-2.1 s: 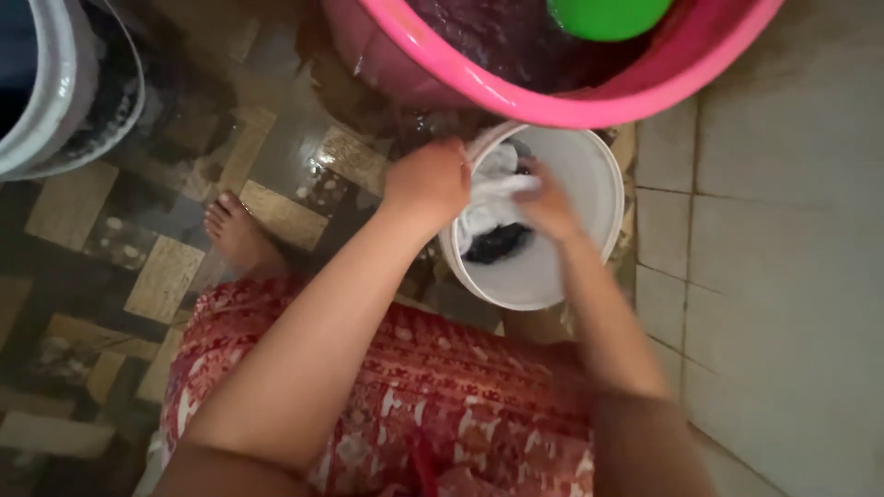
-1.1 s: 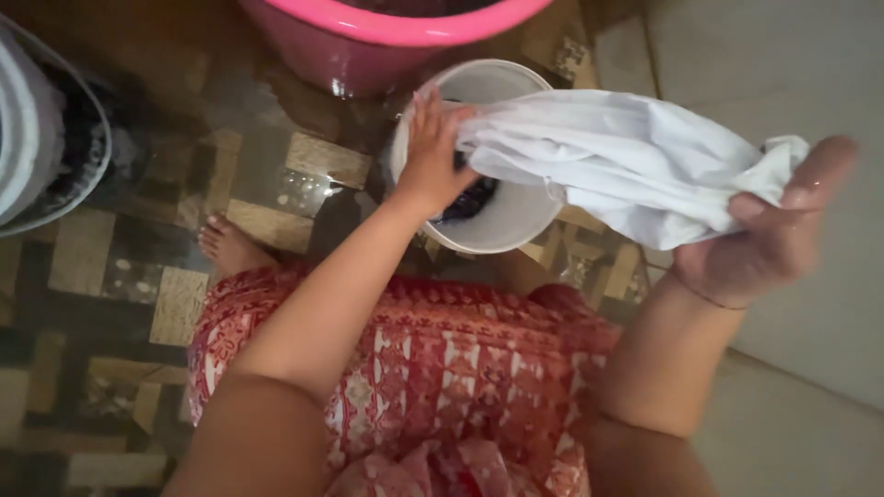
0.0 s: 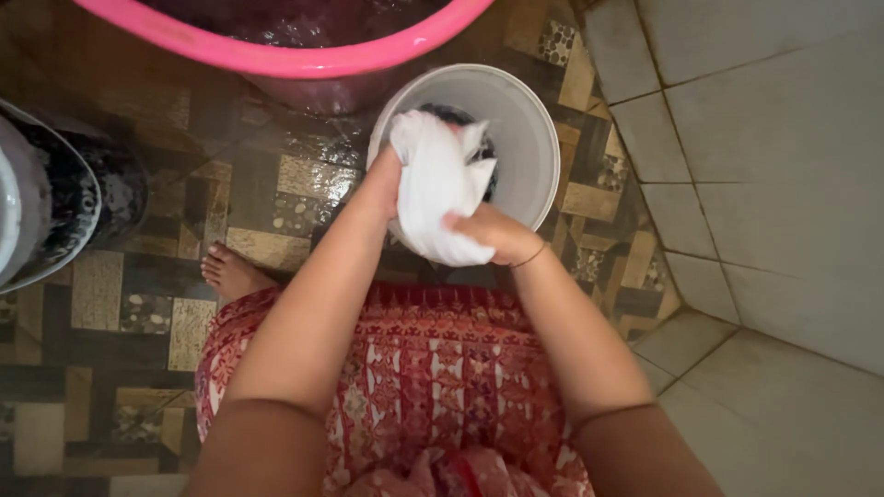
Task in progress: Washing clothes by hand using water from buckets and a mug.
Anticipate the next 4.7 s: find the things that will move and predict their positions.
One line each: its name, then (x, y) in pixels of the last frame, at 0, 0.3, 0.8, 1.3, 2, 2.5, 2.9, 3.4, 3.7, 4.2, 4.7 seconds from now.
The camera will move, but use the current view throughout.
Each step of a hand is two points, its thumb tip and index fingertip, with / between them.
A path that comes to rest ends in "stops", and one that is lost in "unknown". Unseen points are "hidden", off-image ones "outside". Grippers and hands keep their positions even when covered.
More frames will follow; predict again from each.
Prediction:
white cloth: (439, 186) (450, 193) (444, 177) (357, 223) (208, 199) (244, 225) (249, 231) (313, 161) (267, 172) (219, 218) (239, 128)
green plastic mug: outside outside outside outside outside outside outside outside outside (143, 56) outside
left hand: (415, 118)/(447, 120) (442, 158)/(446, 158) (419, 166)/(431, 136) (294, 246)/(299, 187) (303, 149)/(302, 147) (304, 173)/(304, 162) (313, 141)/(320, 148) (360, 104)/(376, 114) (321, 95)/(334, 82) (287, 156)/(278, 135) (231, 113)/(242, 76)
right hand: (457, 203)/(432, 194) (416, 242)/(421, 194) (418, 221)/(437, 168) (413, 208)/(376, 182) outside outside outside outside outside (98, 61)/(91, 2) unknown

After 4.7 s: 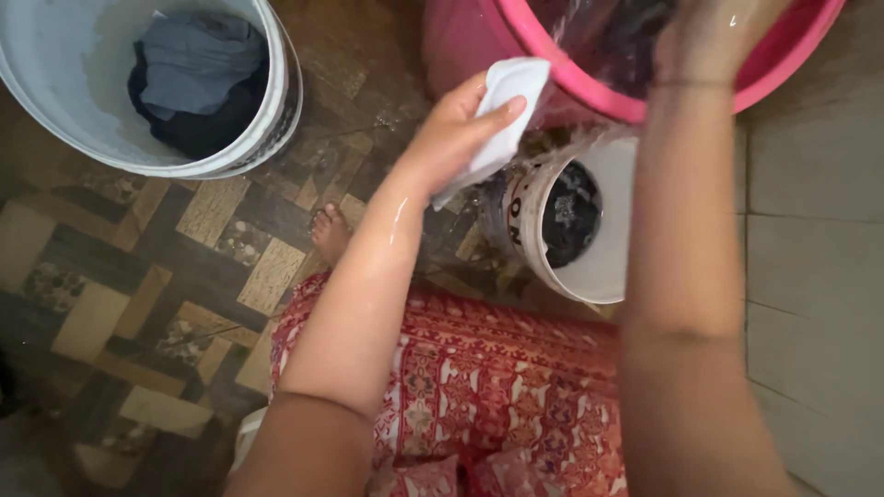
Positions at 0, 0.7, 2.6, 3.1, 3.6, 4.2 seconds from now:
white cloth: (500, 121) (476, 158) (417, 160) (505, 170) (421, 176) (504, 138)
green plastic mug: (497, 33) (593, 19) hidden (602, 37) (501, 56) (590, 38)
left hand: (511, 110)/(519, 90) (488, 119)/(484, 139) (469, 148)/(482, 130) (541, 148)/(539, 122) (519, 158)/(513, 119) (516, 106)/(516, 109)

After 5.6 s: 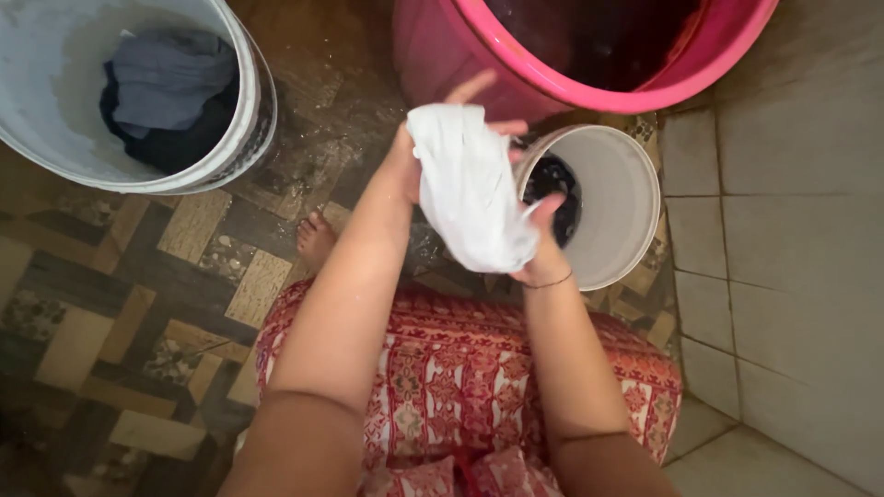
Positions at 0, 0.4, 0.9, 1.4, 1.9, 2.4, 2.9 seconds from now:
white cloth: (467, 186) (452, 198) (446, 200) (410, 139) (139, 65) (199, 120) (160, 99)
pale lavender cloth: hidden hidden hidden (521, 228) (521, 228) (493, 235) (561, 193)
left hand: (454, 100)/(487, 76) (466, 136)/(482, 154) (459, 143)/(470, 151) (394, 120)/(396, 108) (8, 93)/outside (215, 142)/(159, 118) (174, 80)/(115, 102)
right hand: (561, 196)/(479, 163) (445, 246)/(445, 193) (408, 236)/(425, 188) (369, 179)/(389, 145) (428, 184)/(422, 165) (481, 245)/(488, 223) (567, 187)/(565, 182)

